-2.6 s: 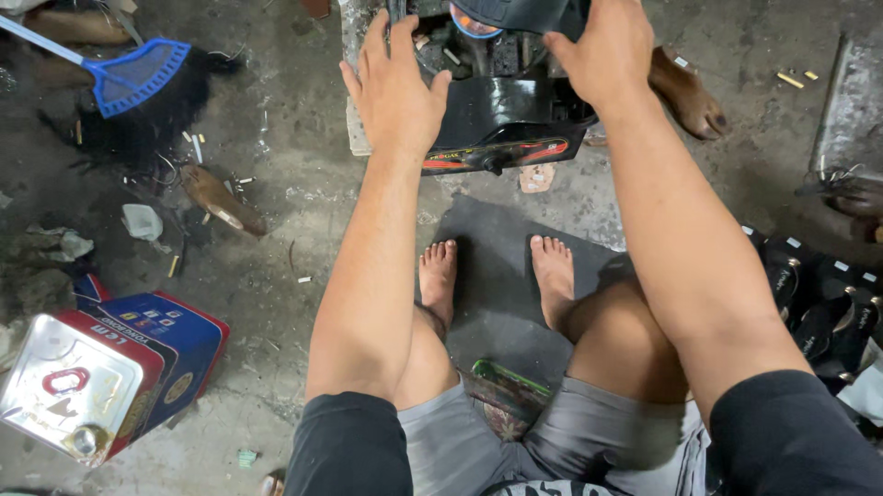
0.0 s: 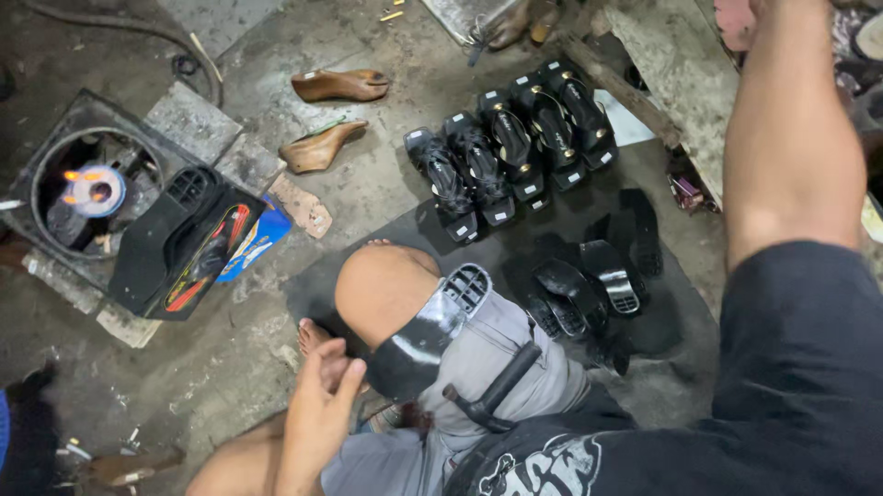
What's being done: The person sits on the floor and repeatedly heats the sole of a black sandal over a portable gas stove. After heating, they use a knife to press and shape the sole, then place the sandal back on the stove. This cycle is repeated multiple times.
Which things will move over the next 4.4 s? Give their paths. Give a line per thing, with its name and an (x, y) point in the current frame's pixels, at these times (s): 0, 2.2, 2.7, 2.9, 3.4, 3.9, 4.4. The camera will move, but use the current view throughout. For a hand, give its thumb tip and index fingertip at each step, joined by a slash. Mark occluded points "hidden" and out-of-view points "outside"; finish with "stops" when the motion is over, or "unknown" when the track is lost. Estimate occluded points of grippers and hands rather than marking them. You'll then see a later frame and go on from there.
black rubber sole: (429, 332) (429, 332) (429, 332) (449, 314) (507, 261) (560, 485) (482, 481)
black sandal with gold buckle: hidden hidden (298, 280) (285, 403) (391, 466) (348, 490) outside
left hand: (362, 360)/(343, 339) (301, 291)/(272, 281) (165, 324)/(182, 308) (203, 387)/(184, 367) (344, 446)/(330, 405) outside/(323, 430) outside/(305, 475)

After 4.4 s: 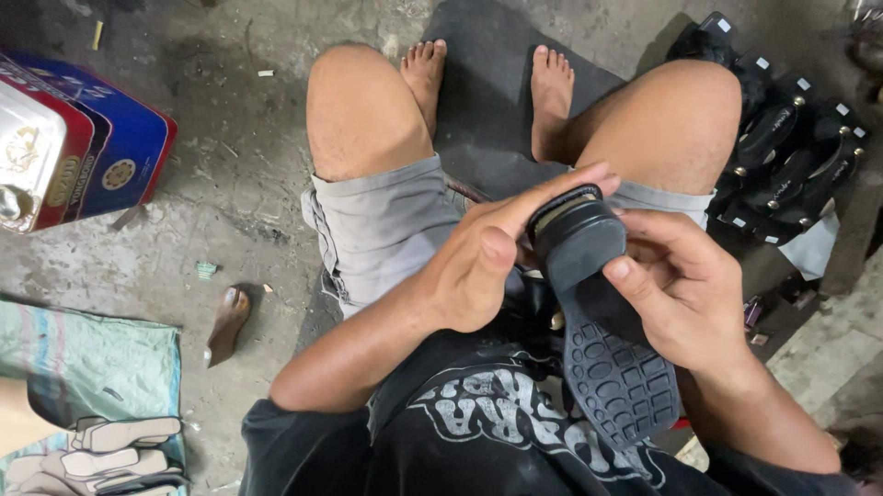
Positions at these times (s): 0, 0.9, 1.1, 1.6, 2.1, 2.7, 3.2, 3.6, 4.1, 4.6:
black rubber sole: (602, 324) (609, 333) (609, 335) (586, 248) (646, 262) (622, 246) (593, 244) (577, 245) (572, 233) (570, 237)
black sandal with gold buckle: (552, 220) hidden hidden (615, 189) (628, 213) (608, 218) (599, 210) (589, 218) (579, 219) (571, 225)
left hand: (484, 244)/(589, 168) (594, 265)/(605, 188) (596, 265)/(607, 193) (483, 198)/(480, 140) (581, 307)/(571, 253) (583, 281)/(568, 247) (578, 243)/(575, 204) (587, 205)/(599, 170) (575, 182)/(582, 153) (580, 172)/(574, 134)
right hand: (614, 266)/(618, 222) (611, 276)/(615, 223) (609, 276)/(609, 224) (670, 339)/(677, 321) (695, 255)/(728, 228) (680, 240)/(709, 212) (624, 232)/(654, 216) (633, 217)/(669, 201) (628, 186)/(648, 180) (634, 201)/(639, 155)

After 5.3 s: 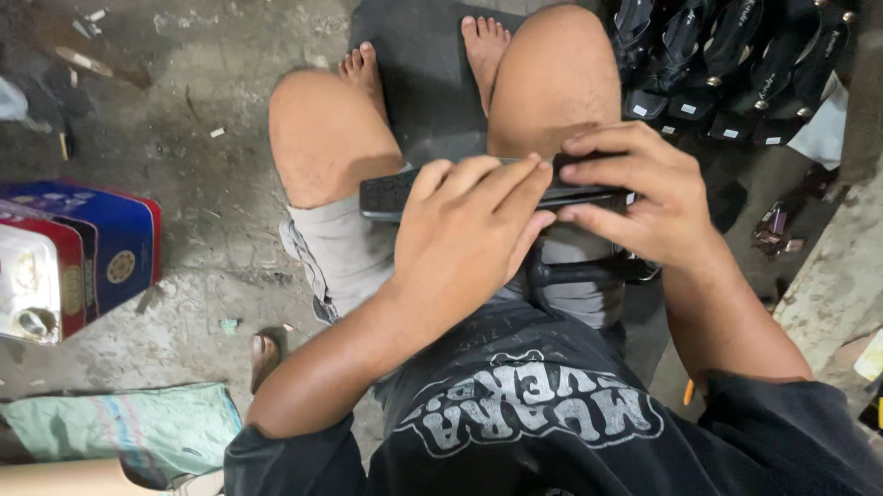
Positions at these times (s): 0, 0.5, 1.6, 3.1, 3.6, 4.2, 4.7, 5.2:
black rubber sole: (497, 190) (512, 187) (544, 182) (460, 223) (473, 189) (489, 180) (488, 181) (504, 176)
black sandal with gold buckle: (497, 205) (511, 199) (542, 190) (466, 235) (475, 203) (492, 197) (492, 201) (509, 194)
left hand: (549, 218)/(544, 161) (559, 204)/(564, 172) (553, 195)/(550, 176) (431, 274)/(381, 225) (453, 236)/(408, 205) (472, 257)/(445, 229) (457, 266)/(427, 228) (480, 252)/(437, 240)
right hand: (562, 211)/(572, 169) (574, 205)/(583, 171) (633, 188)/(615, 151) (476, 251)/(452, 184) (451, 212)/(441, 188) (476, 249)/(480, 228) (487, 233)/(490, 205) (485, 238)/(492, 227)

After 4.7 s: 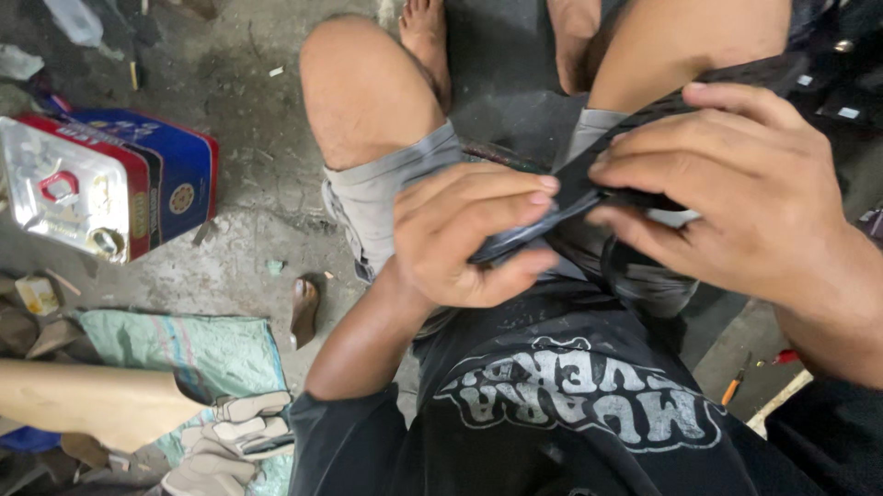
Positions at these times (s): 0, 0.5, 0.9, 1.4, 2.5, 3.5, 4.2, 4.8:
black rubber sole: (614, 152) (628, 146) (628, 145) (630, 141) hidden hidden (510, 236) (519, 228)
black sandal with gold buckle: (614, 175) (630, 169) (629, 168) (629, 164) (544, 99) (493, 179) (488, 217) (496, 225)
black-handled hammer: (675, 266) (675, 266) (675, 266) (675, 266) (675, 266) (675, 266) (620, 248) (632, 278)
left hand: (560, 247)/(536, 200) (578, 232)/(540, 214) (562, 237)/(549, 214) (514, 263)/(554, 210) (536, 217)/(496, 154) (442, 124)/(448, 113) (514, 251)/(476, 119) (519, 296)/(493, 151)
right hand: (592, 212)/(606, 180) (587, 216)/(599, 205) (585, 227)/(598, 213) (589, 234)/(604, 213) (591, 142)/(574, 98) (514, 193)/(517, 187) (628, 269)/(586, 229) (575, 295)/(570, 276)

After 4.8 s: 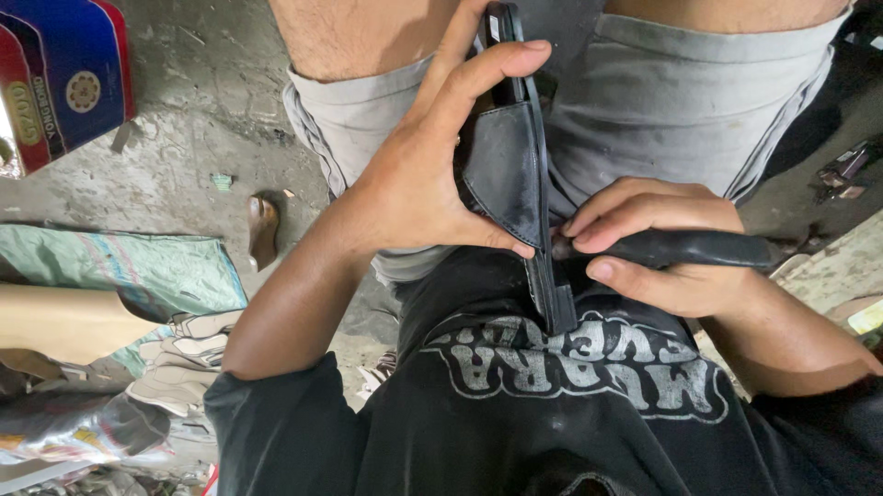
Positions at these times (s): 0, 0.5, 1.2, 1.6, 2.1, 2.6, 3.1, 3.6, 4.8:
black rubber sole: (539, 179) (536, 180) (555, 170) (599, 129) (600, 147) (610, 172) (651, 205) (573, 228) (554, 182)
black sandal with gold buckle: (510, 172) (507, 168) (531, 166) (561, 134) (568, 149) (577, 174) (599, 197) (550, 223) (537, 193)
black-handled hammer: (662, 249) (665, 257) (760, 91) (781, 183) (807, 226) (828, 278) outside (709, 254) (679, 253)
left hand: (525, 260)/(523, 68) (523, 238)/(527, 67) (540, 157)/(571, 15) (585, 184)/(602, 24) (590, 189)/(607, 71) (599, 214)/(620, 141) (624, 280)/(687, 72) (569, 267)/(615, 174) (551, 278)/(566, 149)
right hand: (591, 263)/(588, 241) (583, 266)/(577, 243) (617, 115)/(609, 85) (670, 182)/(671, 156) (652, 201)/(664, 174) (672, 226)/(679, 206) (721, 279)/(736, 256) (617, 261)/(619, 246) (612, 275)/(607, 260)

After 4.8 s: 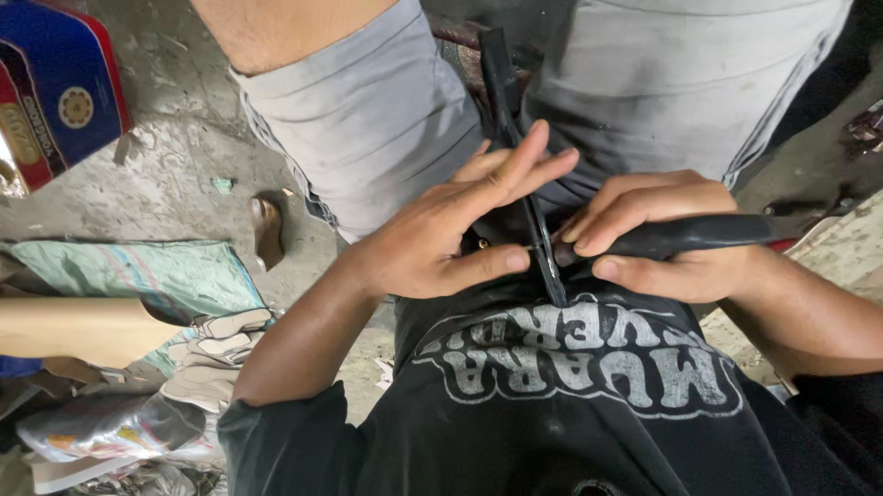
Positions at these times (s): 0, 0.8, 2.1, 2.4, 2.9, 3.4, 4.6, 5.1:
black rubber sole: (524, 172) (527, 121) (533, 151) (531, 159) (540, 166) hidden hidden hidden
black sandal with gold buckle: (508, 186) (515, 136) (515, 179) (512, 188) (513, 196) (695, 128) outside outside
black-handled hammer: (662, 237) (684, 237) (667, 225) (653, 189) (681, 177) hidden hidden hidden
left hand: (531, 272)/(532, 137) (573, 219)/(573, 92) (509, 202)/(482, 22) (508, 196)/(487, 58) (516, 203)/(496, 58) (602, 212)/outside outside outside
right hand: (599, 264)/(591, 248) (597, 234)/(631, 177) (584, 241)/(583, 219) (581, 212)/(578, 193) (585, 219)/(568, 200) (715, 261)/(711, 186) outside outside

